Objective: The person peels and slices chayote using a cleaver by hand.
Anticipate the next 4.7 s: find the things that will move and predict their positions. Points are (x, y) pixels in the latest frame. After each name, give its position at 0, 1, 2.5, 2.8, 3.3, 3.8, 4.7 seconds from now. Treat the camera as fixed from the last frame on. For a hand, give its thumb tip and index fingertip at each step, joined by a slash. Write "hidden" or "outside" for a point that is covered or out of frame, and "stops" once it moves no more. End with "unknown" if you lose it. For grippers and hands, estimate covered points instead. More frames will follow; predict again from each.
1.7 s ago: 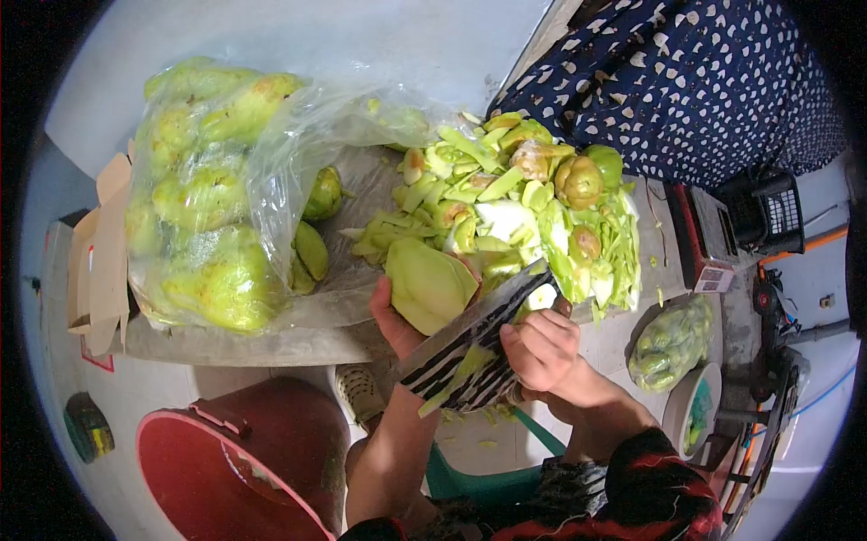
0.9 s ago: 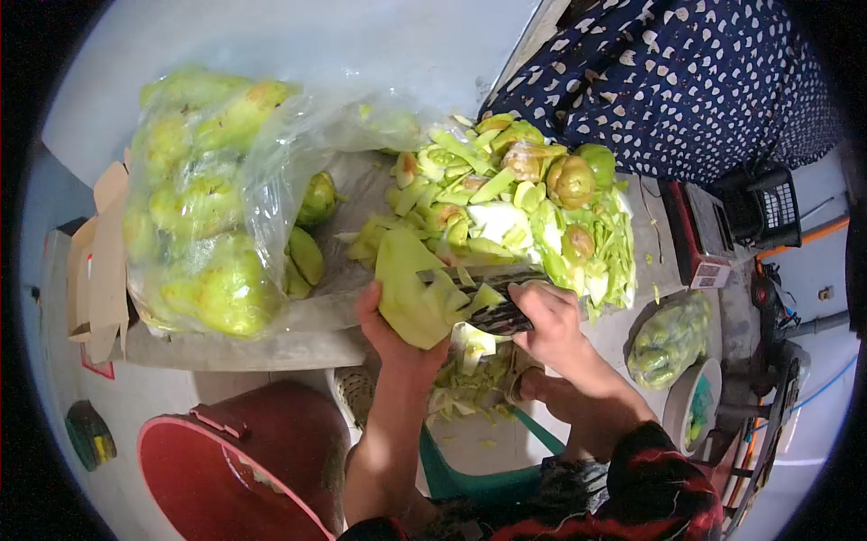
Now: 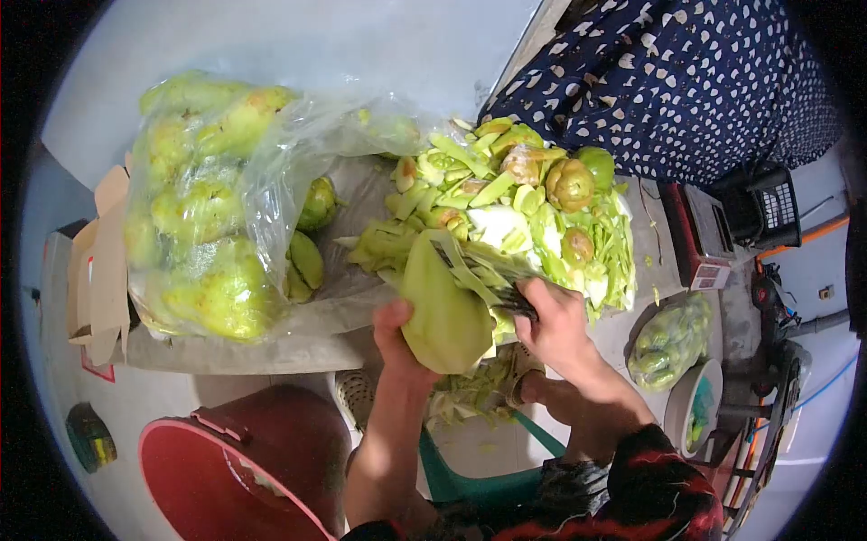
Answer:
cleaver with black patterned blade: (485, 280) (487, 317) (474, 336) (484, 302) (482, 322) (487, 286) (485, 306)
peeled pale green chayote: (444, 306) (433, 286) (421, 279) (415, 282) (431, 276) (445, 297) (418, 281)
left hand: (392, 301)/(445, 258) (398, 293)/(435, 257) (381, 280)/(425, 249) (377, 278)/(413, 243) (403, 287)/(436, 250) (415, 300)/(451, 254) (381, 278)/(411, 253)
right hand: (519, 304)/(521, 293) (522, 339)/(524, 308) (509, 341)/(509, 322) (511, 322)/(517, 298) (513, 343)/(520, 314) (521, 312)/(526, 297) (506, 331)/(515, 302)

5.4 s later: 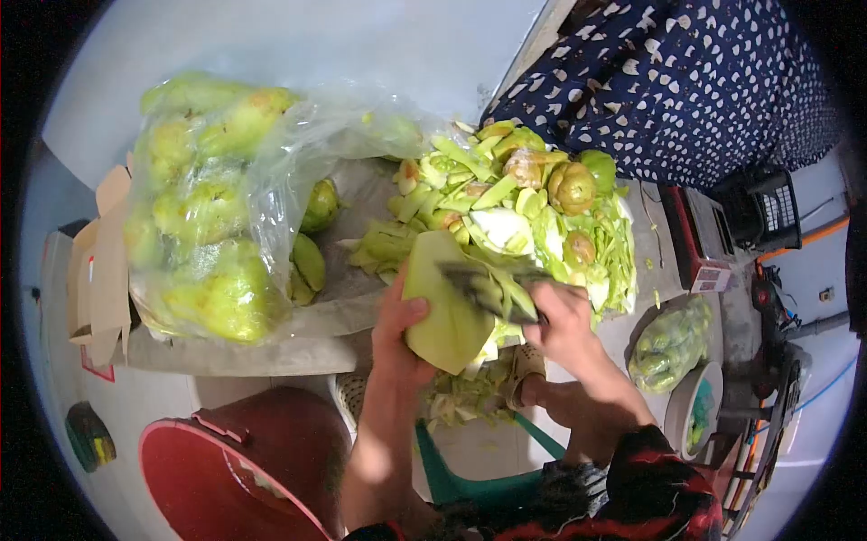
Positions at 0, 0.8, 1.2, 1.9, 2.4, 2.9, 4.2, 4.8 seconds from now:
cleaver with black patterned blade: (494, 288) (491, 277) (475, 338) (488, 289) (482, 325) (488, 305) (472, 350) (484, 309)
peeled pale green chayote: (444, 303) (424, 284) (426, 281) (441, 300) (419, 288) (431, 297) (423, 292) (427, 302)
left hand: (421, 305)/(443, 251) (383, 275)/(419, 247) (395, 281)/(433, 258) (426, 296)/(445, 254) (376, 275)/(413, 254) (388, 276)/(424, 252) (386, 281)/(424, 257) (393, 281)/(431, 252)
right hand: (526, 319)/(528, 292) (518, 301)/(526, 285) (511, 338)/(512, 321) (517, 316)/(528, 299) (514, 339)/(517, 314) (512, 328)/(521, 305) (499, 341)/(509, 333) (511, 330)/(518, 309)

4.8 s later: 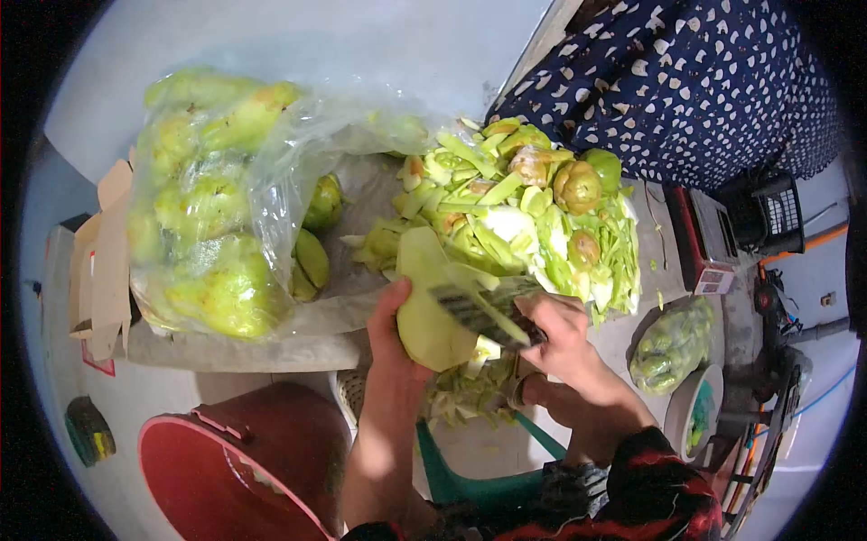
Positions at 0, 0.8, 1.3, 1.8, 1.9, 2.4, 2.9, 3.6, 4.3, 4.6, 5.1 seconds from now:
cleaver with black patterned blade: (488, 308) (494, 259) (471, 357) (479, 356) (487, 312) (496, 271) (472, 354) (483, 320) (537, 246) (531, 257) (490, 328)
peeled pale green chayote: (431, 300) (437, 294) (425, 295) (426, 294) (429, 308) (443, 315) (418, 291) (438, 295) (425, 276) (404, 291) (397, 295)
left hand: (397, 279)/(435, 250) (393, 270)/(437, 249) (381, 269)/(428, 252) (386, 277)/(434, 256) (389, 282)/(443, 261) (404, 287)/(460, 273) (375, 276)/(434, 261) (398, 290)/(447, 261) (382, 264)/(392, 237) (364, 265)/(380, 244) (347, 269)/(379, 250)
right hand: (515, 330)/(522, 309) (528, 300)/(536, 286) (504, 336)/(522, 350) (510, 361)/(518, 333) (509, 335)/(515, 311) (524, 304)/(536, 291) (508, 341)/(513, 341) (518, 329)/(519, 305) (537, 277)/(545, 279) (526, 291)/(531, 288) (508, 347)/(516, 327)

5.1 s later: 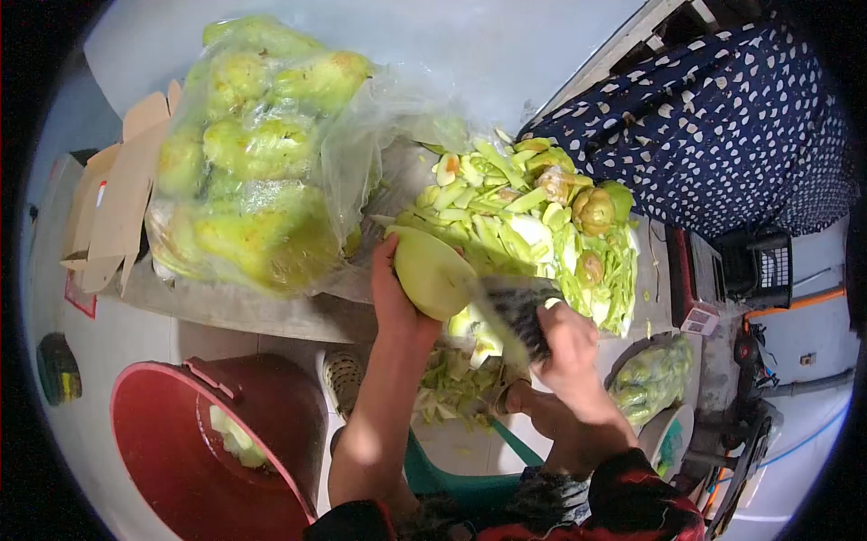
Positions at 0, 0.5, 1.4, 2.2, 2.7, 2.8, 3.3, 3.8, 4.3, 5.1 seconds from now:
cleaver with black patterned blade: (518, 314) (512, 318) (504, 340) (531, 290) (555, 262) (542, 277) (533, 251) (493, 332) (484, 330) (530, 274)
peeled pale green chayote: (432, 273) (436, 279) (458, 295) (477, 301) (513, 291) (505, 301) (519, 290) (522, 289) (529, 293) (437, 241)
left hand: (390, 240)/(421, 230) (392, 246)/(415, 233) (418, 245)/(433, 236) (434, 251)/(438, 243) (493, 272)/(492, 253) (503, 290)/(497, 265) (495, 274)/(489, 258) (500, 277)/(486, 261) (521, 305)/(507, 284) (376, 246)/(426, 217)
right hand: (530, 333)/(542, 314) (505, 339)/(522, 350) (497, 358)/(508, 350) (518, 335)/(515, 322) (529, 330)/(528, 305) (529, 338)/(524, 314) (523, 336)/(517, 303) (501, 337)/(503, 301) (497, 358)/(489, 322) (564, 253)/(564, 256)

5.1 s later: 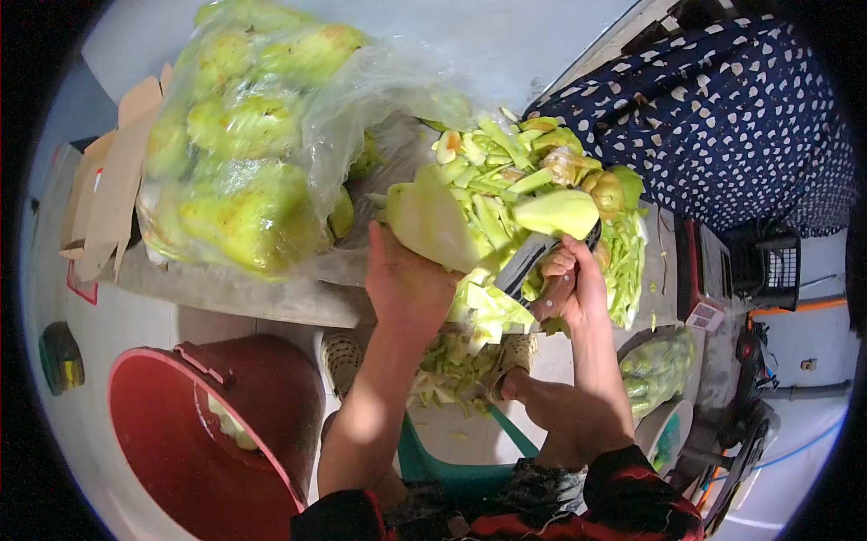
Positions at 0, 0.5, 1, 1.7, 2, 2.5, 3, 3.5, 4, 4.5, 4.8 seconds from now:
cleaver with black patterned blade: (531, 260) (551, 238) (579, 220) (586, 226) (631, 228) (556, 252) (521, 275) (514, 278) (509, 272) (502, 273) (497, 273)
peeled pale green chayote: (431, 222) (467, 256) (523, 267) (497, 280) (486, 283) (462, 254) (442, 246) (454, 255) (462, 259) (458, 260) (452, 260)
peeled chayote half: (557, 214) (417, 162) stops
left hand: (365, 227)/(420, 196) (409, 226)/(444, 216) (481, 263)/(494, 247) (517, 305)/(487, 262) (487, 278)/(483, 264) (413, 222)/(459, 207) (392, 212)/(436, 185) (408, 222)/(443, 215) (425, 223)/(453, 222) (422, 224)/(451, 219) (422, 234)/(448, 225)
right hand: (569, 238)/(569, 242) (517, 286)/(538, 282) (540, 261)/(560, 253) (551, 257)/(569, 258) (624, 244)/(628, 247) (580, 275)/(573, 293) (539, 292)/(539, 312) (525, 295)/(529, 317) (516, 290)/(524, 313) (509, 289)/(511, 314) (505, 291)/(513, 315)

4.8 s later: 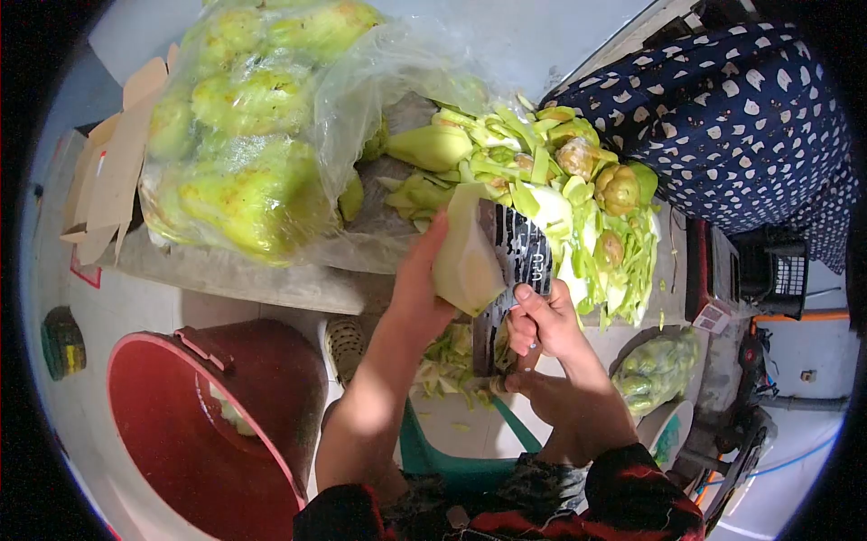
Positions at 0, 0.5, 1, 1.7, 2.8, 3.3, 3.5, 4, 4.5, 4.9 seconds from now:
cleaver with black patterned blade: (512, 268) (550, 254) (458, 316) (459, 283) (552, 243) (629, 201) (661, 209) (672, 223) (687, 225) (675, 224)
peeled pale green chayote: (466, 253) (463, 248) (418, 239) (440, 240) (453, 243) (437, 281) (276, 386) hidden hidden hidden
peeled chayote half: (431, 147) (431, 147) (431, 147) (431, 147) (431, 147) (431, 147) (431, 147) (431, 147) (450, 142) (435, 131)
left hand: (436, 224)/(463, 215) (434, 210)/(471, 208) (368, 248)/(400, 194) (413, 244)/(428, 204) (406, 205)/(466, 193) (427, 300)/(443, 238) (295, 436)/(240, 329) (237, 421)/(222, 402) (462, 164)/(462, 121) (463, 148)/(449, 117)
right hand: (520, 287)/(526, 311) (558, 279)/(564, 294) (490, 362)/(495, 338) (482, 338)/(491, 317) (554, 273)/(557, 284) (634, 215)/(629, 229) (670, 221)/(665, 228) (686, 230)/(682, 233) (693, 239)/(689, 244) (680, 238)/(674, 243)

